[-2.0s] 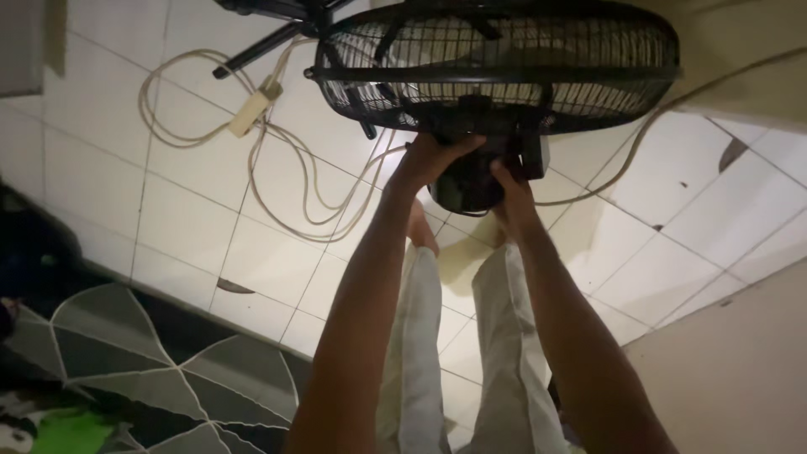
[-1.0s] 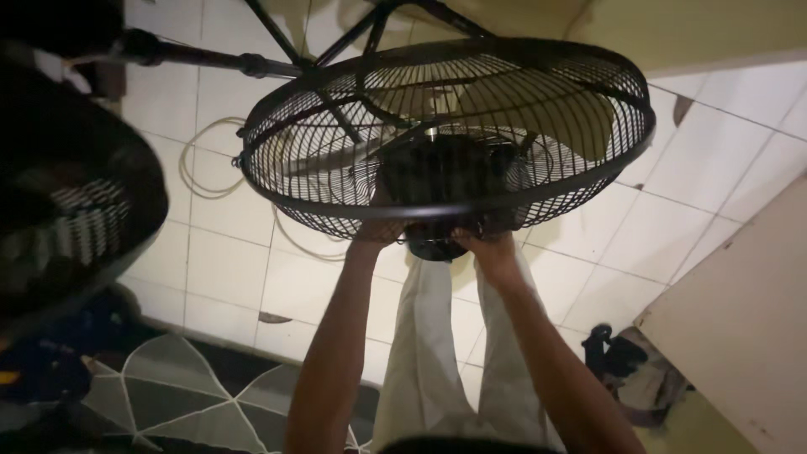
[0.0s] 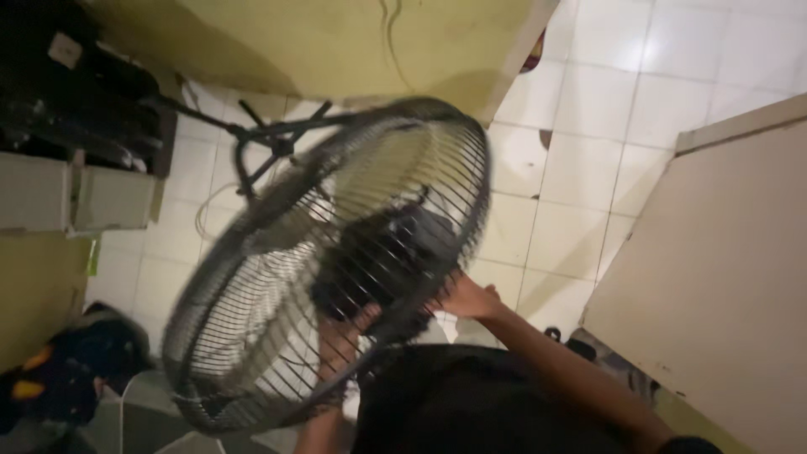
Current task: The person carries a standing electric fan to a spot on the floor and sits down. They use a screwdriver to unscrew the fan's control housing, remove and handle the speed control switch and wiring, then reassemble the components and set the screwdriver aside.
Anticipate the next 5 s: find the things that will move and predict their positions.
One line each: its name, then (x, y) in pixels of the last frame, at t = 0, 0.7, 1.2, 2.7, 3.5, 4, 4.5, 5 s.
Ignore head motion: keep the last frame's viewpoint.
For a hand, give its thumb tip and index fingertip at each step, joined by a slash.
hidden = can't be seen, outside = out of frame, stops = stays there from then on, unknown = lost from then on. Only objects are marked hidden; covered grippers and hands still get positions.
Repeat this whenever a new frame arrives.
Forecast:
black electric floor fan: (340, 265) (580, 254) (719, 155) outside outside outside outside outside
left hand: (372, 310)/(351, 282) (576, 318)/(575, 303) (739, 182)/(718, 178) outside outside outside outside outside
right hand: (422, 307)/(417, 283) (581, 343)/(592, 329) (705, 246)/(718, 234) outside outside outside outside outside

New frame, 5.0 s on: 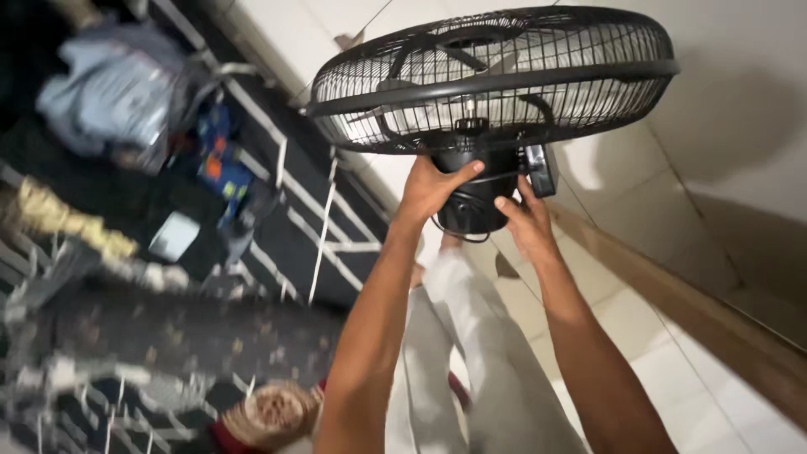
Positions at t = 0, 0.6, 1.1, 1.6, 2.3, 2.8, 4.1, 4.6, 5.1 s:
black electric floor fan: (482, 101) (515, 94) (533, 78) (533, 78) hidden hidden hidden hidden hidden
black fan power cord: (469, 202) (513, 159) hidden hidden hidden hidden hidden hidden hidden
black fan speed control box: (540, 169) (574, 127) (652, 234) hidden hidden hidden hidden hidden hidden
left hand: (497, 150)/(463, 115) (546, 104)/(501, 89) (569, 237)/(519, 149) outside outside outside unknown
right hand: (480, 177)/(490, 134) (522, 103)/(530, 79) (625, 259)/(697, 199) outside outside outside unknown

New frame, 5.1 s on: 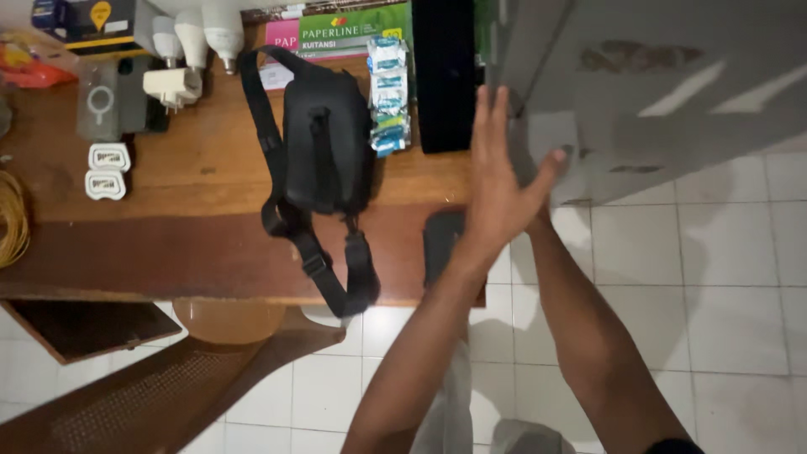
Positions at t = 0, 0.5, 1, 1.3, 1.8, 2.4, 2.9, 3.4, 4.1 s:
gray metal cabinet door: (643, 82) (653, 89) outside outside outside stops
left hand: (557, 153)/(497, 88) (541, 148)/(485, 92) (648, 343)/(659, 310) (773, 425)/(791, 394) (732, 239)/(738, 183) outside unknown
right hand: (532, 150)/(513, 132) (534, 173)/(519, 157) (583, 396)/(591, 384) (614, 450)/(600, 420) outside outside outside unknown

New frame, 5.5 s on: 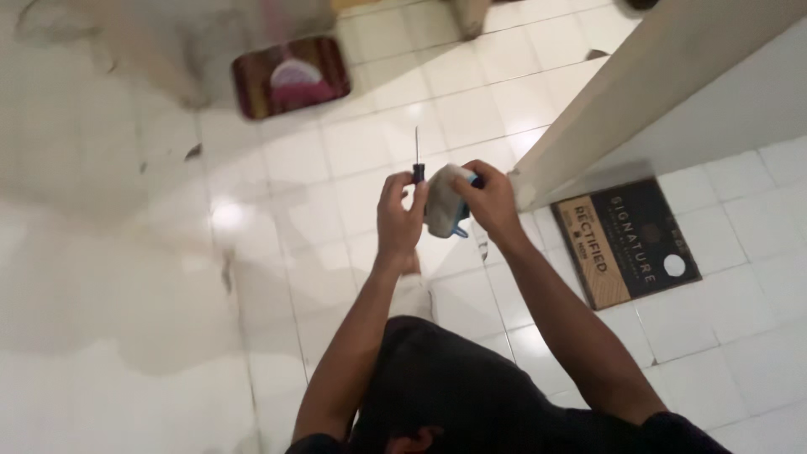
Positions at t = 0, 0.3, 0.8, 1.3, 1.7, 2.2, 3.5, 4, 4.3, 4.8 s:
black-handled screwdriver: (419, 168) outside outside outside outside outside outside outside outside outside
gray cloth with blue trim: (448, 199) outside outside outside outside (637, 107) stops
wooden panel door with metal handle: hidden (754, 66) (754, 66) (754, 66) (754, 66) (710, 83) outside (522, 63) stops
left hand: (423, 178)/(417, 172) outside outside outside outside outside outside outside outside outside
right hand: (455, 177)/(457, 175) (550, 7)/(554, 13) outside outside outside outside outside outside unknown

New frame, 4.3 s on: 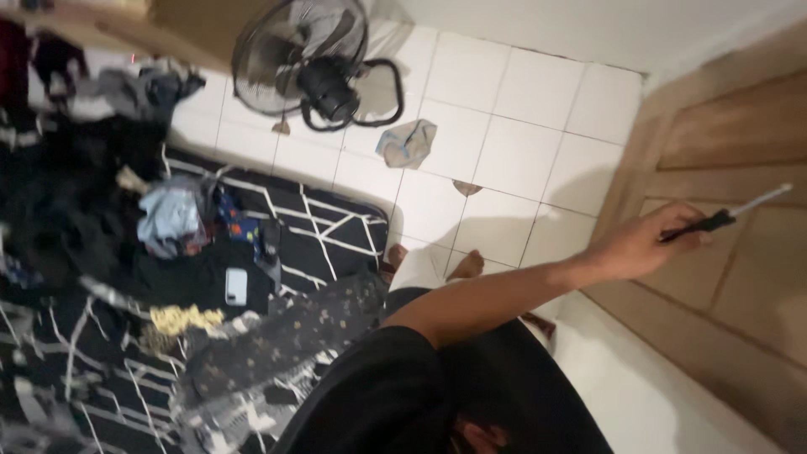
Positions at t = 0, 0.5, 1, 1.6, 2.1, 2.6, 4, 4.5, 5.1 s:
black-handled screwdriver: (725, 217) (437, 76) (316, 77) (296, 78) (374, 85) (396, 52) (395, 87) (340, 68) (405, 36)
black fan power cord: hidden (317, 98) (317, 98) (315, 95) (355, 124) (363, 88) (374, 126) (336, 136) (340, 129)
left hand: (697, 238)/(698, 224) (446, 101)/(441, 88) (290, 92)/(291, 100) (285, 89)/(278, 86) (307, 99)/(295, 97) (303, 86)/(306, 77) (356, 124)/(354, 115) (332, 131)/(332, 133) (337, 131)/(334, 130)

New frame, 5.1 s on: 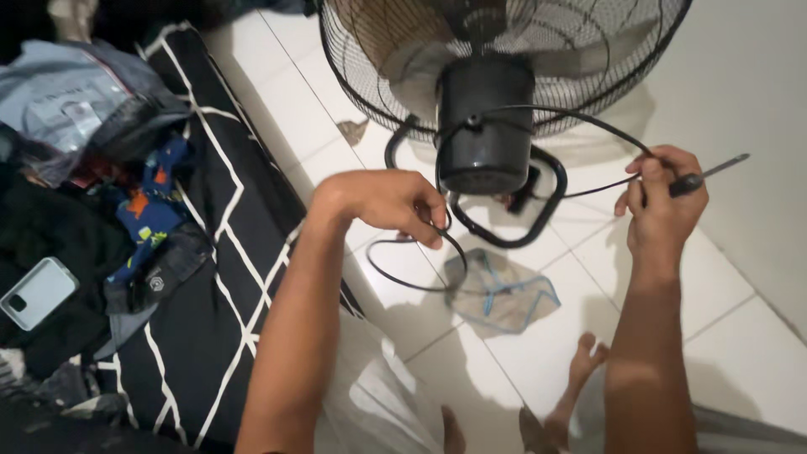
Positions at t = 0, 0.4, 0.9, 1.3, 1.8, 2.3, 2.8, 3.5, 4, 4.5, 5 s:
black-handled screwdriver: (696, 179) (760, 165) (676, 217) (570, 145) (548, 167) (528, 188) (508, 207) (618, 217) (599, 186) hidden hidden
black fan power cord: (435, 233) (401, 135) (470, 286) (542, 287) (545, 306) (546, 296) (535, 308) (594, 238) (609, 226) (614, 230) (614, 230)
black fan speed control box: (522, 192) (522, 192) (522, 192) (522, 192) (522, 192) (522, 192) (473, 248) (453, 264) (443, 254) (474, 256) (539, 261)
left hand: (432, 238)/(427, 229) (348, 147)/(356, 139) (470, 264)/(484, 252) (542, 278)/(548, 267) (534, 309)/(544, 297) (536, 297)/(544, 283) (546, 307)/(548, 298) (484, 234)/(487, 247) (469, 260)/(423, 240) (485, 251)/(478, 240) (524, 238)/(544, 236)
right hand: (647, 155)/(651, 146) (719, 142)/(714, 135) (643, 212)/(635, 201) (540, 146)/(541, 124) unknown

